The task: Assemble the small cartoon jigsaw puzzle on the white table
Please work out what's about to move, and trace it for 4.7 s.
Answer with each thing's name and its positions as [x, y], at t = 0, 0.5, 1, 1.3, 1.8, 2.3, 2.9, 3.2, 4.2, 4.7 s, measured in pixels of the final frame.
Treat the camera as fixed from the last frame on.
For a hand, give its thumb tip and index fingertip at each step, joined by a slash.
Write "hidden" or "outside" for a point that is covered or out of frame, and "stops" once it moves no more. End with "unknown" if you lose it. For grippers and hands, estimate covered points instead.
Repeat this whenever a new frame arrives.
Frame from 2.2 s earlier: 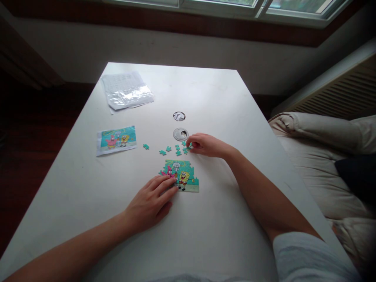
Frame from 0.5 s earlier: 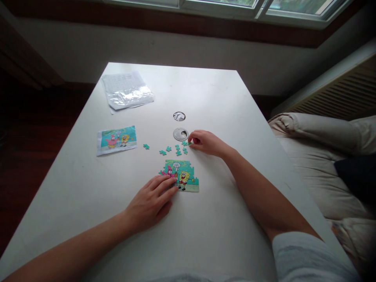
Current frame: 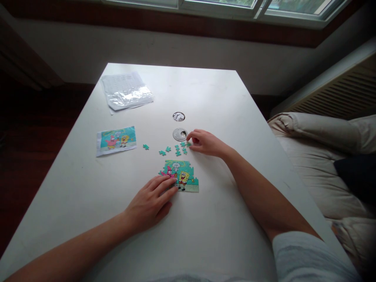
small turquoise jigsaw piece: [190, 144] [190, 146] [172, 155] [167, 161] [164, 162] [164, 162] [164, 164] [164, 164] hidden hidden
left hand: [169, 201]/[178, 191] [169, 201]/[178, 191] [169, 203]/[180, 191] [170, 203]/[179, 191] [170, 203]/[180, 191] [171, 203]/[180, 191] [169, 204]/[179, 193] [162, 190]/[171, 178] [161, 182]/[166, 167] [165, 199]/[176, 192]
right hand: [192, 147]/[188, 143] [192, 148]/[191, 146] [173, 155]/[170, 154] [167, 160]/[165, 160] [164, 160]/[163, 161] [164, 158]/[162, 161] [174, 149]/[169, 153] [177, 150]/[171, 153] [198, 148]/[198, 146] [195, 148]/[194, 147]

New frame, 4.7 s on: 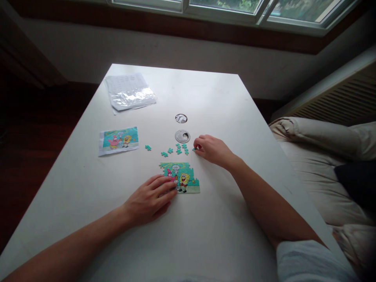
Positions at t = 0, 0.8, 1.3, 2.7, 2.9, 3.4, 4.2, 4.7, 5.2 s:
partly assembled cartoon jigsaw puzzle: [179, 178] [178, 177] [178, 177] [178, 177] [178, 177] [178, 177] [180, 179] [185, 177] [188, 174]
small turquoise jigsaw piece: [194, 150] [190, 156] [173, 161] [172, 162] [173, 162] [172, 162] hidden hidden hidden
left hand: [168, 201]/[178, 194] [168, 203]/[179, 197] [159, 180]/[165, 174] [159, 160]/[160, 159] [158, 161]/[159, 162] [158, 162]/[160, 162] [161, 169]/[164, 170] [166, 170]/[173, 166] [165, 169]/[173, 161]
right hand: [198, 150]/[197, 149] [196, 157]/[194, 158] [177, 162]/[174, 159] [176, 162]/[173, 163] [175, 162]/[173, 163] [175, 163]/[172, 164] [202, 130]/[202, 131] [200, 132]/[199, 132] [191, 153]/[188, 149]

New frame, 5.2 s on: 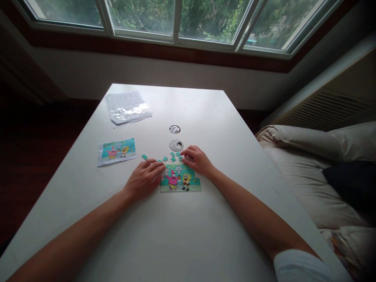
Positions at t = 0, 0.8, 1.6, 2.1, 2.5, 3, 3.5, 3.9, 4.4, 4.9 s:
partly assembled cartoon jigsaw puzzle: [180, 178] [180, 177] [179, 176] [178, 174] [177, 172] [177, 173] [178, 173] [187, 176] stops
small turquoise jigsaw piece: [180, 158] [182, 158] [187, 158] [188, 155] [188, 156] [189, 155] [190, 153] [182, 160] [173, 168] [173, 169]
left hand: [160, 176]/[167, 168] [162, 186]/[169, 184] [165, 192]/[172, 190] [165, 191]/[172, 188] [164, 189]/[170, 186] [164, 189]/[171, 186] [165, 190]/[171, 188] [167, 197]/[176, 193] stops
right hand: [183, 160]/[181, 157] [184, 160]/[182, 158] [190, 161]/[189, 157] [189, 156]/[188, 153] [189, 156]/[187, 152] [191, 157]/[188, 153] [190, 154]/[187, 152] [185, 160]/[181, 158] [178, 169]/[174, 169] [176, 168]/[173, 170]

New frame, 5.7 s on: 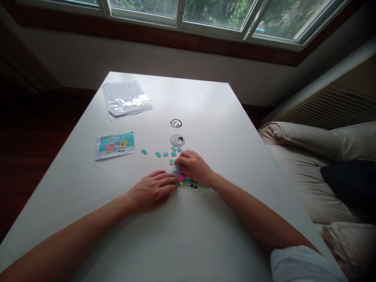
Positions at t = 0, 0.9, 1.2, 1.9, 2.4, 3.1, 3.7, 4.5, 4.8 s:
left hand: [168, 195]/[178, 190] [168, 195]/[178, 190] [168, 195]/[178, 190] [166, 184]/[176, 175] [167, 182]/[177, 171] [167, 182]/[176, 172] [168, 184]/[177, 173] [163, 177]/[170, 173] [163, 178]/[170, 173]
right hand: [181, 165]/[175, 165] [179, 164]/[178, 164] [179, 163]/[178, 166] [177, 165]/[178, 166] [180, 163]/[180, 164] [182, 160]/[181, 163] [186, 155]/[184, 156] [196, 145]/[195, 147] [195, 146]/[193, 148]

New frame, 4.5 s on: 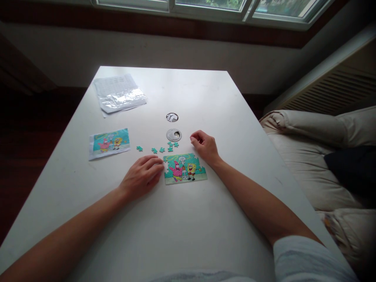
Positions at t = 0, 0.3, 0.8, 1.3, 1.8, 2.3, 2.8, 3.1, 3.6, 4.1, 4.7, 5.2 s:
small turquoise jigsaw piece: [176, 144] [176, 144] [176, 145] [182, 144] [184, 145] [184, 146] [183, 145] hidden hidden hidden hidden hidden
left hand: [159, 174]/[166, 169] [159, 174]/[166, 169] [161, 179]/[170, 171] [163, 189]/[171, 185] [164, 191]/[171, 189] [164, 191]/[170, 189] [163, 189]/[170, 187] stops
right hand: [193, 139]/[192, 140] [191, 140]/[190, 142] [181, 148]/[176, 144] [184, 146]/[180, 144] [185, 148]/[182, 146] [187, 148]/[180, 146] [184, 147]/[181, 144] [179, 150]/[171, 150] [180, 150]/[174, 149] [180, 151]/[180, 150] stops

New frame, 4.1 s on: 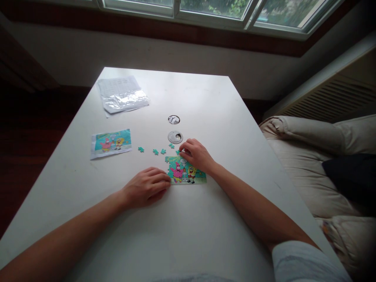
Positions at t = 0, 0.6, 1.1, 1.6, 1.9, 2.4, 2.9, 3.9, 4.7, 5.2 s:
small turquoise jigsaw piece: [178, 152] [178, 152] [178, 152] [178, 152] [178, 152] [178, 154] [176, 156] [173, 160] [168, 163] [168, 164]
right hand: [181, 153]/[181, 153] [181, 153]/[179, 150] [181, 153]/[179, 151] [181, 153]/[179, 151] [181, 153]/[178, 151] [182, 153]/[181, 153] [180, 155]/[179, 156] [174, 158]/[175, 161] [169, 164]/[165, 162] [170, 167]/[167, 164]

